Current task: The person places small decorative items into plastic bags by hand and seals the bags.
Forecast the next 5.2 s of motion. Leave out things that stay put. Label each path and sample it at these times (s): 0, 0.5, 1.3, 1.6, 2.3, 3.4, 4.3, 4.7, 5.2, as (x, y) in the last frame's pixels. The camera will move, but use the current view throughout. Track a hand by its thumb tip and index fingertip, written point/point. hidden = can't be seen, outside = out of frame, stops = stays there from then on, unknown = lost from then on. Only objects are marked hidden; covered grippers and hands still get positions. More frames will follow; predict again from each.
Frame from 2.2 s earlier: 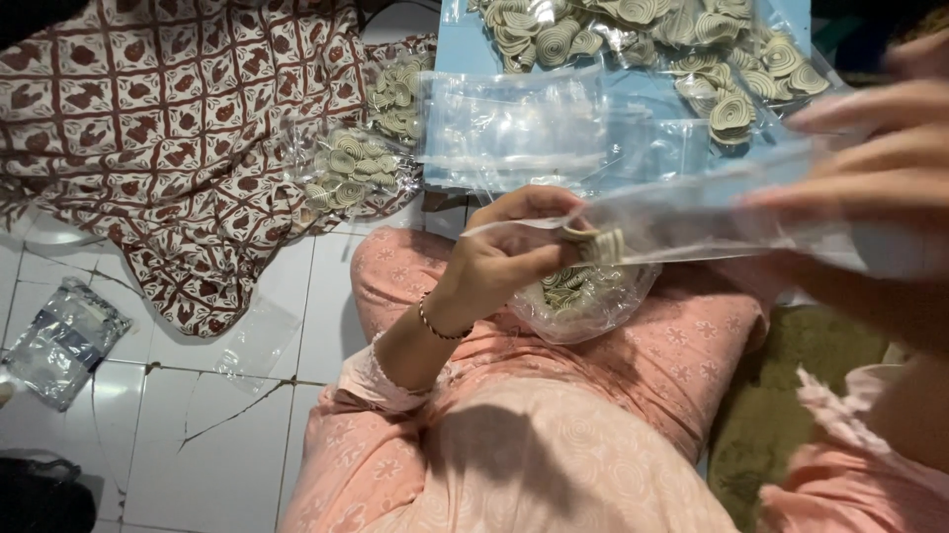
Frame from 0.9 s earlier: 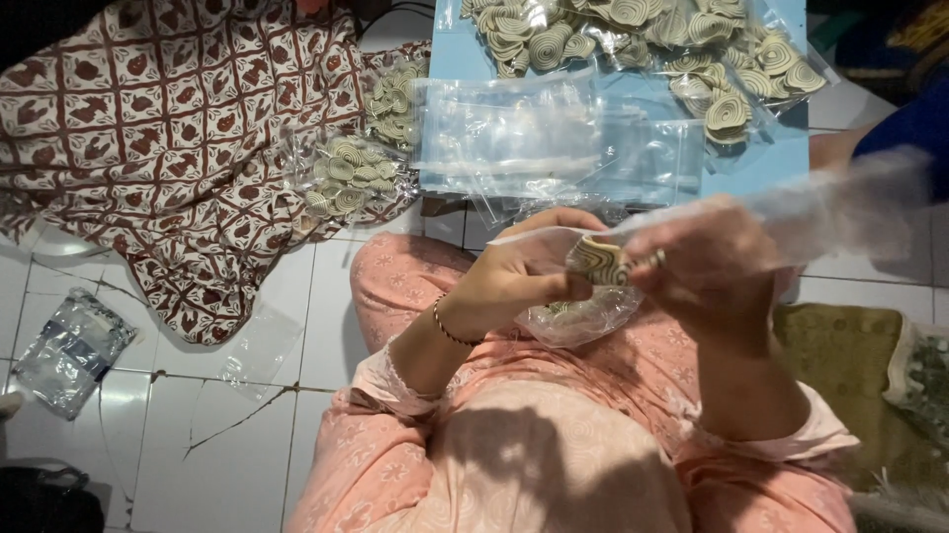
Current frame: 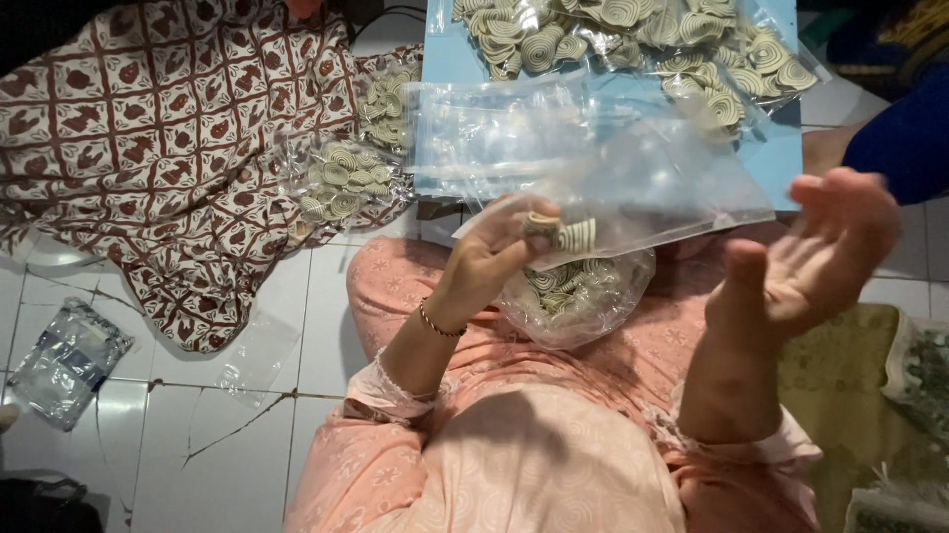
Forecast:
small clear plastic bag with spiral crackers: (623, 200) (596, 280) (626, 335) (629, 332) (689, 369) (528, 229) (564, 248) (574, 222) (571, 235)
left hand: (542, 245)/(553, 216) (541, 230)/(558, 214) (597, 338)/(604, 329) (561, 317)/(578, 324) (657, 383)/(664, 394) (562, 272)/(560, 280) (515, 240)/(526, 217) (493, 206)/(474, 154) (510, 214)/(507, 164)
right hand: (744, 248)/(841, 184) (692, 189)/(742, 159) (644, 358)/(638, 318) (645, 344)/(637, 312) (726, 352)/(719, 324) (579, 258)/(565, 239) (601, 289)/(627, 236) (636, 261)/(654, 209) (609, 272)/(595, 214)

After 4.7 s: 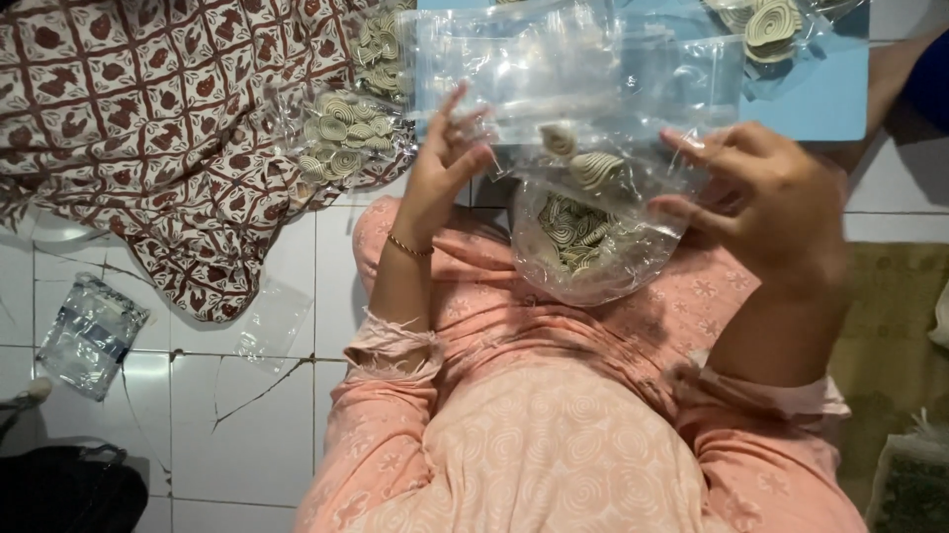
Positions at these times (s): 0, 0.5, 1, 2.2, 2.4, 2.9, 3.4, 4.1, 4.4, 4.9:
small clear plastic bag with spiral crackers: (586, 166) (582, 181) (593, 174) (543, 43) (546, 46) (547, 38) (562, 32) (570, 28) stops
striped spiral cracker: hidden hidden hidden hidden hidden outside (569, 29) (594, 10) stops
left hand: (492, 152)/(470, 93) (512, 160)/(507, 103) (615, 251)/(594, 103) (558, 81)/(552, 13) (560, 80)/(555, 11) (565, 77)/(560, 10) (586, 55)/outside (551, 18)/outside (551, 30)/(568, 4) (565, 39)/(562, 14)
right hand: (656, 206)/(677, 145) (626, 221)/(609, 153) (630, 226)/(612, 163) (566, 192)/(566, 191) (568, 190)/(558, 184) outside (590, 43)/(595, 27) (611, 26)/(618, 21) (616, 16)/(616, 11) (619, 23)/(625, 17)

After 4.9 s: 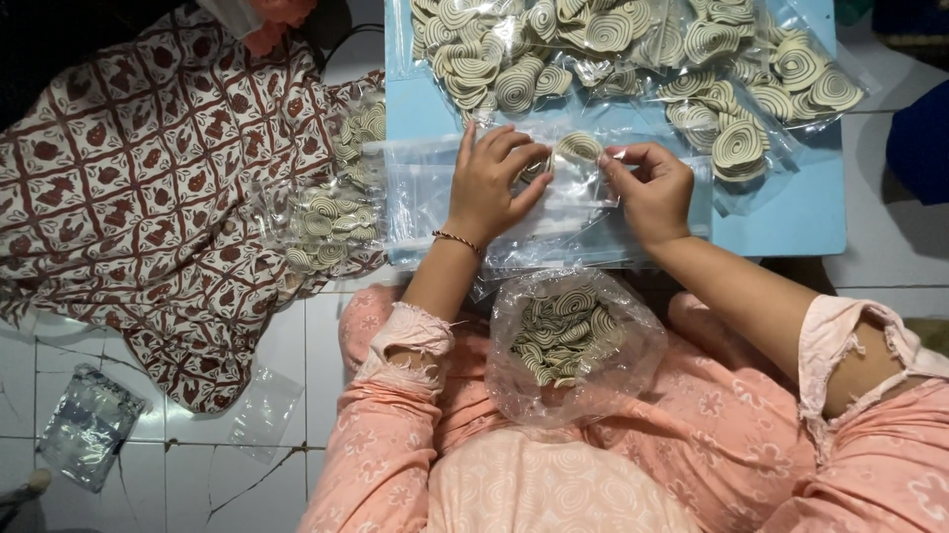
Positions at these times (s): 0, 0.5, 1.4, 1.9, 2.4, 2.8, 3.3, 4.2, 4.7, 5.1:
small clear plastic bag with spiral crackers: (560, 166) (563, 167) (558, 169) (554, 171) (546, 171) (554, 174) (536, 175) (522, 134) stops
striped spiral cracker: (580, 147) (564, 140) (540, 145) (530, 158) (511, 160) (516, 160) hidden hidden hidden hidden
left hand: (552, 175)/(548, 150) (561, 193)/(556, 150) (570, 201)/(520, 108) (573, 208)/(514, 104) (561, 186)/(472, 95) (563, 187)/(502, 102) (508, 167)/(502, 134) (482, 134)/(465, 131) stops
right hand: (605, 160)/(611, 153) (593, 155)/(607, 148) (595, 164)/(566, 138) (596, 187)/(545, 152) (589, 188)/(533, 161) (579, 182)/(566, 146) (582, 210)/(570, 157) (554, 361)/(548, 345) (562, 334)/(570, 341) (563, 330)/(569, 337)

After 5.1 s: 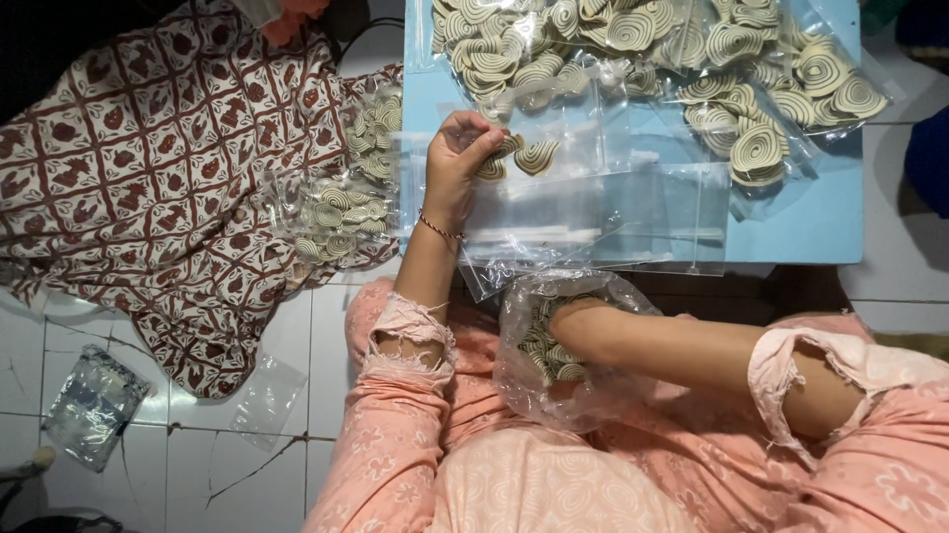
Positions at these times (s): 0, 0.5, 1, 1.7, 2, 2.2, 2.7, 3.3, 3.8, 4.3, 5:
small clear plastic bag with spiral crackers: (541, 133) (541, 140) (536, 150) (539, 156) (541, 163) (544, 167) (547, 166) stops
large curled spiral cracker: hidden hidden (701, 136) (646, 143) (612, 158) (578, 175) (577, 157) (574, 156) (563, 152) (562, 157) (543, 151)
left hand: (500, 130)/(485, 125) (500, 132)/(485, 126) (496, 139)/(484, 127) (502, 138)/(487, 127) (508, 143)/(494, 131) (518, 150)/(502, 133) (532, 162)/(515, 138) (529, 159)/(515, 132) (532, 164)/(517, 132) (529, 159)/(512, 128) (536, 168)/(517, 134)
right hand: (569, 333)/(576, 340) (559, 355)/(536, 344) (688, 156)/(705, 90) (633, 162)/(650, 124) (621, 168)/(617, 154) (607, 176)/(589, 165) (602, 162)/(610, 151) (593, 184)/(594, 161) (590, 169)/(598, 161) (592, 171)/(602, 153) (593, 180)/(574, 155)

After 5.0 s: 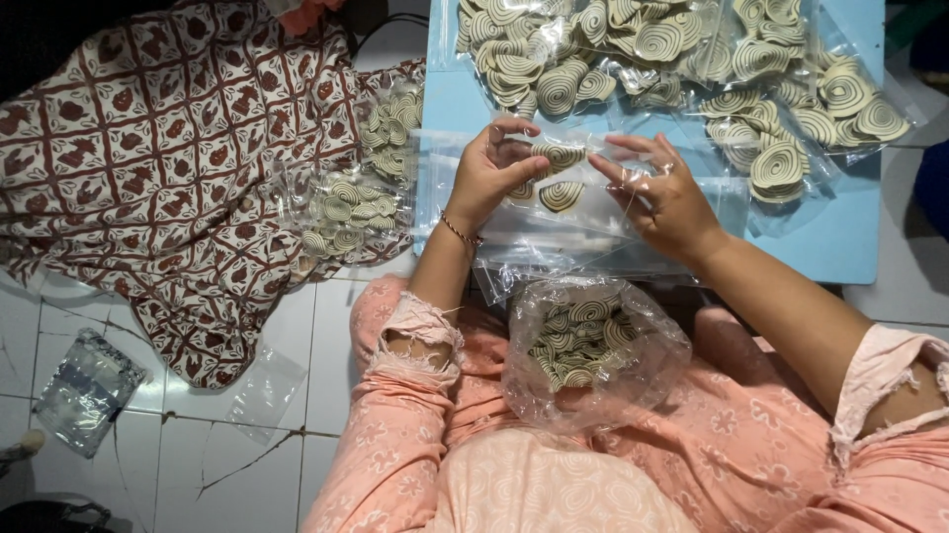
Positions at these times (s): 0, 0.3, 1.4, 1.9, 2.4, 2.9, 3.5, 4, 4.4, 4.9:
small clear plastic bag with spiral crackers: (568, 172) (571, 172) (566, 153) (559, 157) (556, 157) (558, 159) (558, 155) (564, 152) (558, 149) (554, 145)
large curled spiral cracker: (560, 152) (565, 158) (572, 144) (554, 146) (555, 141) (553, 141) (537, 129) (546, 134) (540, 125) (531, 119)
left hand: (553, 170)/(535, 135) (553, 171)/(539, 128) (487, 144)/(497, 88) (510, 128)/(507, 109) (517, 130)/(513, 115) (526, 133)/(516, 119) (526, 136)/(517, 121) (536, 149)/(517, 114) (542, 154)/(518, 127) (533, 146)/(514, 113)
right hand: (609, 184)/(592, 159) (611, 189)/(601, 152) (596, 177)/(605, 164) (580, 185)/(582, 173) (579, 184)/(569, 163) (580, 191)/(566, 166) (578, 193)/(567, 147) (596, 184)/(576, 155) (604, 189)/(575, 151) (601, 197)/(567, 144)

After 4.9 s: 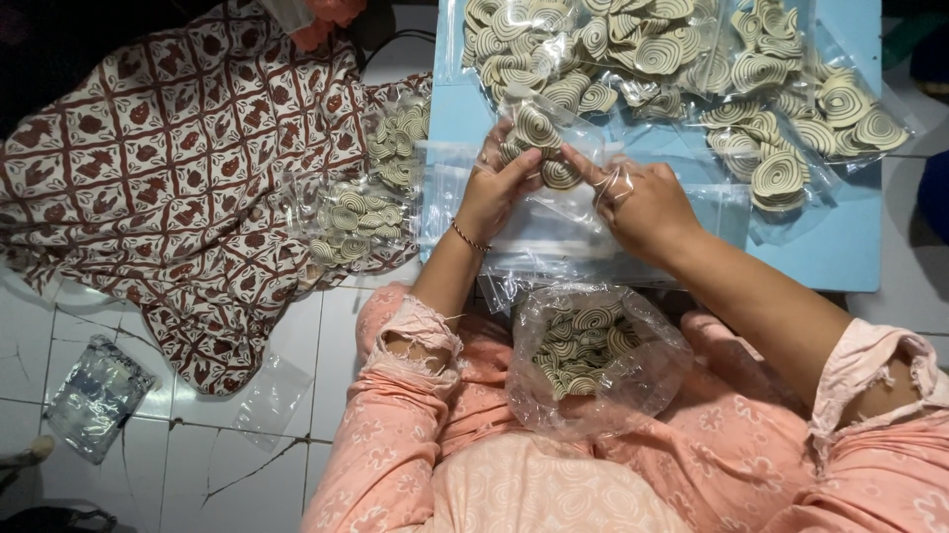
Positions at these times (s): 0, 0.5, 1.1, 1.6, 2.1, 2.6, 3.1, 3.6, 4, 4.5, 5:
small clear plastic bag with spiral crackers: (556, 152) (557, 156) (561, 153) (547, 125) (546, 129) (550, 127) (548, 133) (550, 132) (549, 135) (556, 134) (555, 152)
large curled spiral cracker: (534, 127) (531, 128) (519, 117) (504, 105) (500, 101) (504, 98) (502, 100) (503, 100) (504, 103) (511, 98) (505, 110)
small spiral cracker piece: hidden hidden hidden hidden hidden hidden hidden (676, 143) (631, 142) (591, 143) (573, 146)
left hand: (537, 153)/(517, 122) (545, 161)/(537, 128) (533, 140)/(532, 126) (506, 127)/(519, 115) (510, 123)/(513, 108) (511, 122)/(516, 108) (509, 125)/(519, 114) (507, 125)/(518, 114) (508, 127)/(520, 117) (531, 149)/(529, 138) (534, 146)/(532, 131)
right hand: (603, 203)/(569, 151) (600, 209)/(575, 177) (591, 202)/(602, 152) (635, 197)/(636, 191) (582, 341)/(559, 320) (572, 330)/(570, 329) (574, 337)/(557, 325) (692, 132)/(693, 125) (648, 149)/(656, 134) (606, 161)/(613, 154) (597, 163)/(611, 163)

